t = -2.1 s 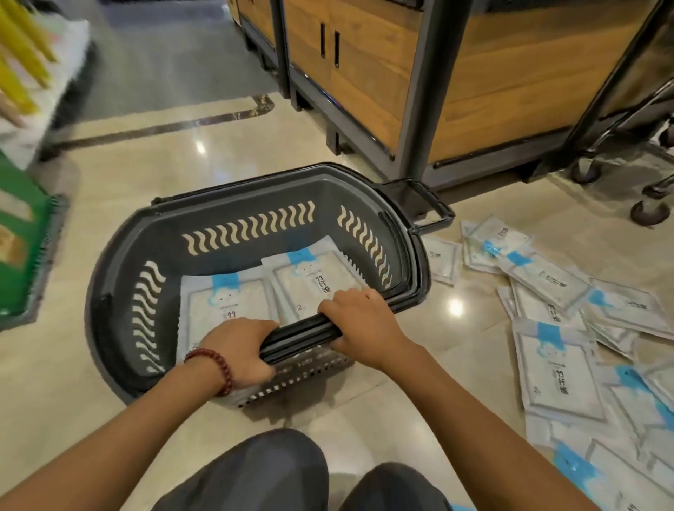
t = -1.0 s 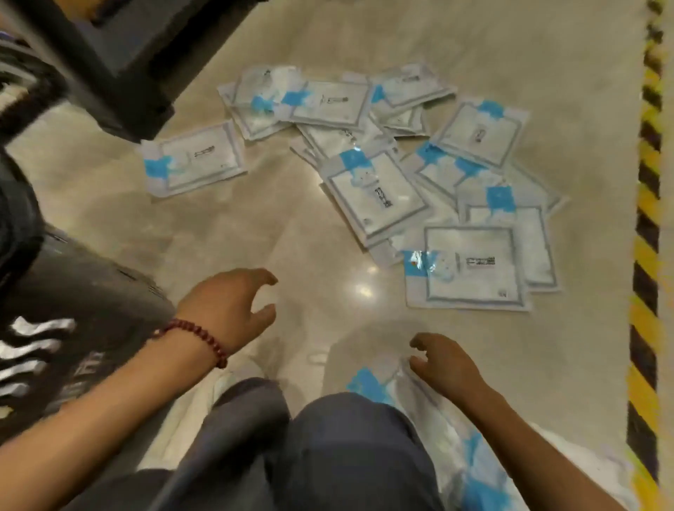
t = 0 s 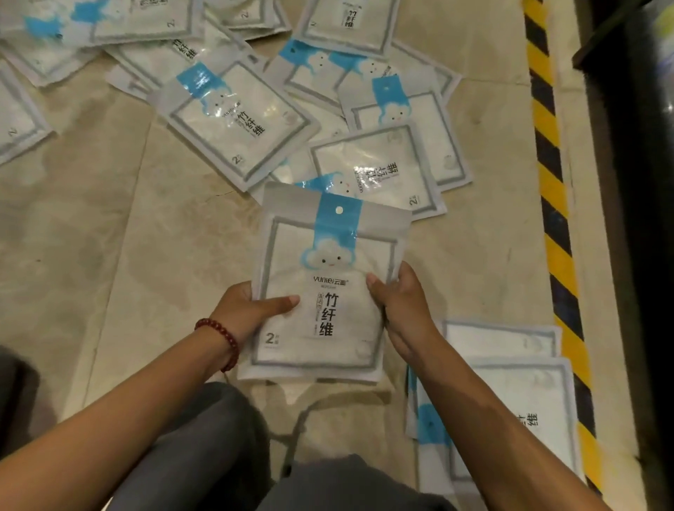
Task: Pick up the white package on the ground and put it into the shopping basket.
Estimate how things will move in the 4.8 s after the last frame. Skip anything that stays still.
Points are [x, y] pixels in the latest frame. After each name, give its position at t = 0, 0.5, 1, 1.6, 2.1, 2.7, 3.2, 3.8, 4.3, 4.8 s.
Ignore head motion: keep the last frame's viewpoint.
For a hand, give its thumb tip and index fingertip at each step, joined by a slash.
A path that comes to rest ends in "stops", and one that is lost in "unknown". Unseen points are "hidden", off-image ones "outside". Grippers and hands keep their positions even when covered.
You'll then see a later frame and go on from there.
white package with blue label: [324, 287] [338, 301] [343, 291] hidden hidden hidden hidden hidden hidden hidden
white package with blue label: [508, 421] [512, 437] [485, 330] [386, 291] [357, 283] [261, 233] hidden hidden hidden hidden
white package with blue label: [495, 341] [495, 341] [495, 341] [495, 341] [490, 387] [337, 258] [226, 221] [191, 215] outside hidden
white package with blue label: [369, 174] [369, 174] [369, 174] [369, 174] [369, 174] [369, 174] [378, 191] [366, 217] [220, 90] hidden
left hand: [300, 303]/[291, 296] [317, 305]/[306, 298] [322, 293]/[317, 289] [322, 291]/[307, 279] [303, 288]/[291, 278] [271, 252]/[270, 260] [218, 241]/[211, 232] [185, 235]/[179, 228] outside unknown
right hand: [363, 276]/[369, 260] [473, 402]/[466, 360] [490, 288]/[498, 280] [447, 315]/[456, 292] [480, 345]/[482, 338] [367, 228]/[381, 234] [361, 172]/[369, 142] [367, 178]/[364, 171] [222, 59]/[238, 75] unknown

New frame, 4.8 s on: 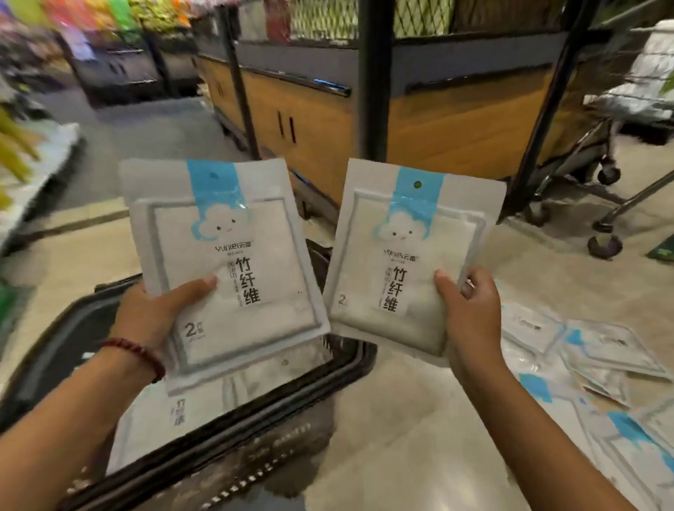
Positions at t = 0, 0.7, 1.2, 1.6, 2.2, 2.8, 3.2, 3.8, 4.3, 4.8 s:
dark plastic shopping basket: [200, 406] [200, 406] [200, 406] [188, 355] [180, 371] [186, 352] [202, 288] [243, 252] [272, 246] [275, 250]
white package with blue label: [226, 269] [157, 389] [100, 416] hidden hidden hidden hidden hidden hidden hidden
white package with blue label: [411, 258] [270, 318] [227, 357] [208, 392] [209, 313] stops
left hand: [214, 282]/[205, 272] [144, 397]/[115, 409] [67, 405]/[58, 381] [22, 447]/outside [187, 384]/[177, 359] [276, 381]/[249, 368] [278, 309]/[258, 303] [312, 265]/[291, 268] [330, 276]/[305, 283] [342, 260]/[312, 273]
right hand: [434, 269]/[440, 272] [248, 293]/[253, 291] [200, 327]/[209, 325] [167, 440]/[165, 410] [233, 376]/[246, 364] [296, 365]/[302, 336] [297, 301]/[303, 279] [326, 265]/[331, 249] [345, 271]/[343, 258] [345, 258]/[336, 246]

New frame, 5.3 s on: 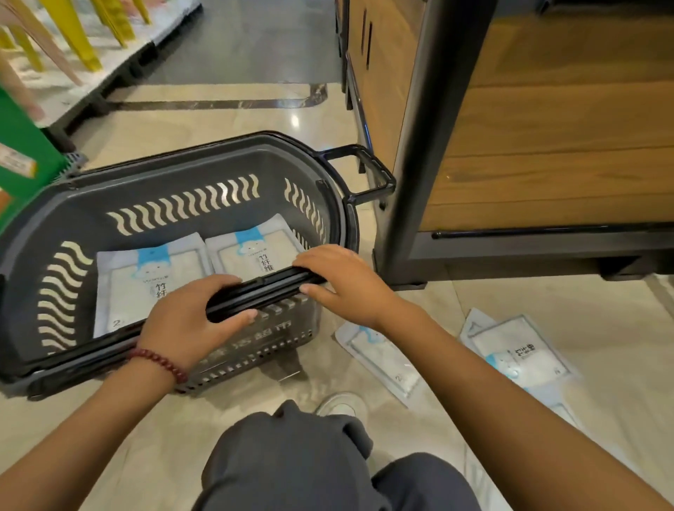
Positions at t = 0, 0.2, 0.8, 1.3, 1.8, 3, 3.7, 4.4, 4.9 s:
dark plastic shopping basket: [174, 269] [331, 318] stops
white package with blue label: [381, 358] [381, 358] [386, 346] [394, 342] [405, 348] [366, 349] hidden hidden hidden
white package with blue label: [518, 354] [518, 354] [518, 354] [518, 354] [518, 354] [472, 363] [403, 350] [419, 365] [412, 367]
white package with blue label: [553, 455] [553, 455] [553, 455] [553, 455] [553, 455] [553, 455] [553, 455] [536, 452] [529, 383]
left hand: [257, 312]/[244, 285] [308, 326]/[305, 301] [358, 363]/[355, 355] [362, 352]/[344, 350] [402, 351]/[395, 347] [365, 348]/[353, 345] [402, 347]/[394, 344] [414, 364]/[410, 358] [406, 363]/[402, 358]
right hand: [299, 284]/[292, 261] [371, 291]/[363, 272] [412, 353]/[430, 331] [421, 350]/[422, 354] [472, 367]/[486, 360] [490, 341]/[498, 334] [431, 346]/[438, 348] [546, 432]/[561, 430] [564, 383]/[569, 388]

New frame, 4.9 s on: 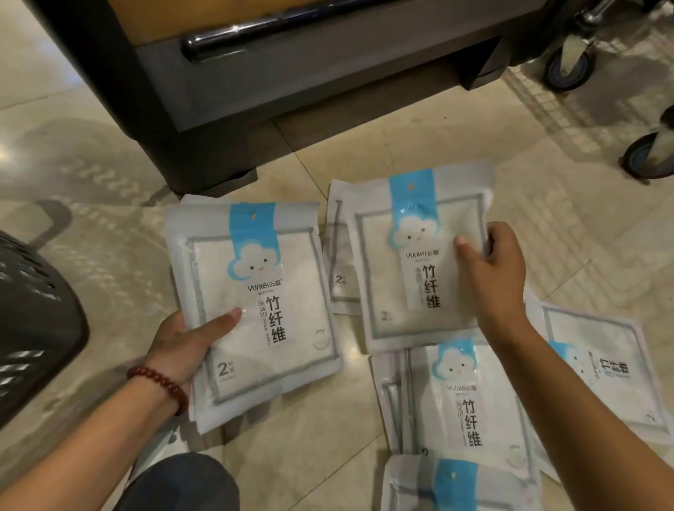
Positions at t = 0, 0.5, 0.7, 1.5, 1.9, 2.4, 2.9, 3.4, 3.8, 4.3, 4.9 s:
dark plastic shopping basket: [34, 321] [34, 321] [34, 321] [34, 321] [34, 321] [34, 321] [34, 321] [34, 321] outside outside outside
white package with blue label: [421, 258] [275, 316] [262, 298] [241, 280] hidden hidden hidden hidden hidden hidden hidden
white package with blue label: [341, 253] [341, 253] [341, 253] [422, 214] hidden hidden hidden hidden hidden hidden hidden
left hand: [239, 315]/[237, 305] [266, 324]/[254, 308] [248, 306]/[241, 294] [229, 275]/[217, 260] unknown
right hand: [461, 235]/[469, 239] [317, 273]/[328, 276] [365, 253]/[377, 253] [410, 242]/[435, 229] [598, 155]/outside unknown

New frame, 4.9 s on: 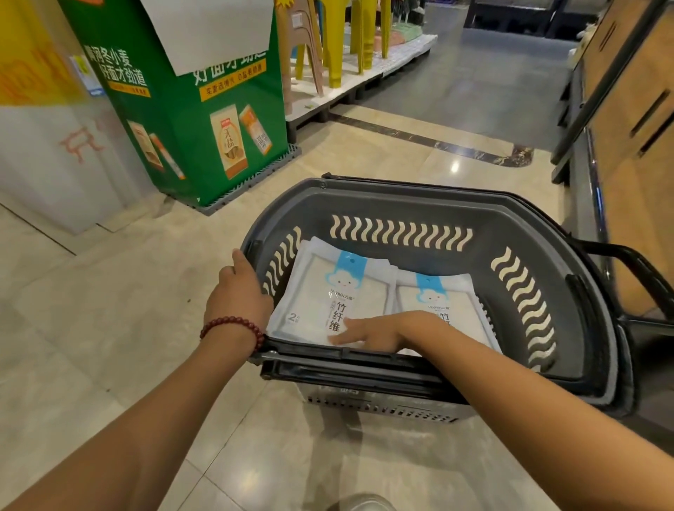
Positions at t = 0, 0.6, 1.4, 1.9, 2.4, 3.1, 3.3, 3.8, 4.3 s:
dark plastic shopping basket: [427, 295] [398, 301] [403, 352] outside stops
white package with blue label: [337, 303] [344, 336] stops
left hand: [260, 291]/[238, 252] [438, 421]/[397, 362] outside/[420, 458] outside outside outside outside outside outside
right hand: [350, 355]/[331, 336] [476, 418]/[496, 377] outside/[535, 472] outside outside outside outside outside outside

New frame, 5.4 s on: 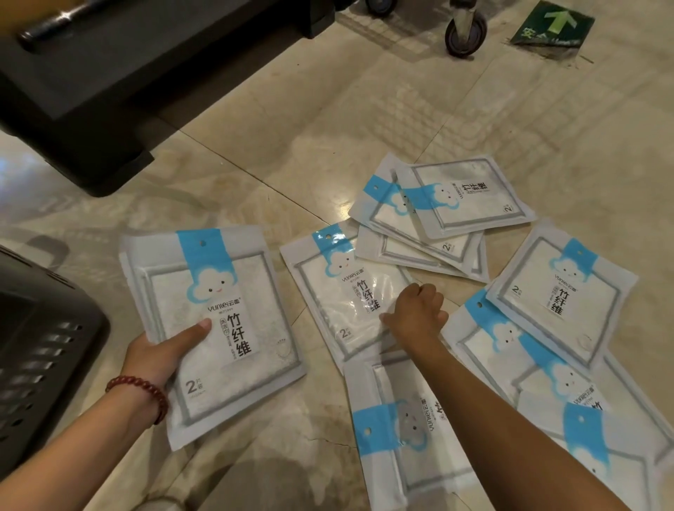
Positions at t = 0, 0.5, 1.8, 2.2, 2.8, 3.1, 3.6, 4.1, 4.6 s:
white package with blue label: [219, 329] [200, 336] hidden hidden hidden hidden hidden hidden hidden
white package with blue label: [353, 290] [349, 298] [255, 300] [195, 168] hidden hidden outside outside outside
white package with blue label: [427, 427] [427, 427] [432, 435] [391, 245] hidden hidden hidden hidden hidden
left hand: [209, 321]/[200, 314] [192, 329]/[177, 324] [237, 319]/[231, 305] [172, 191]/[157, 176] unknown
right hand: [385, 310]/[411, 294] [396, 302]/[401, 287] [404, 377]/[395, 354] [407, 239]/[415, 246] unknown

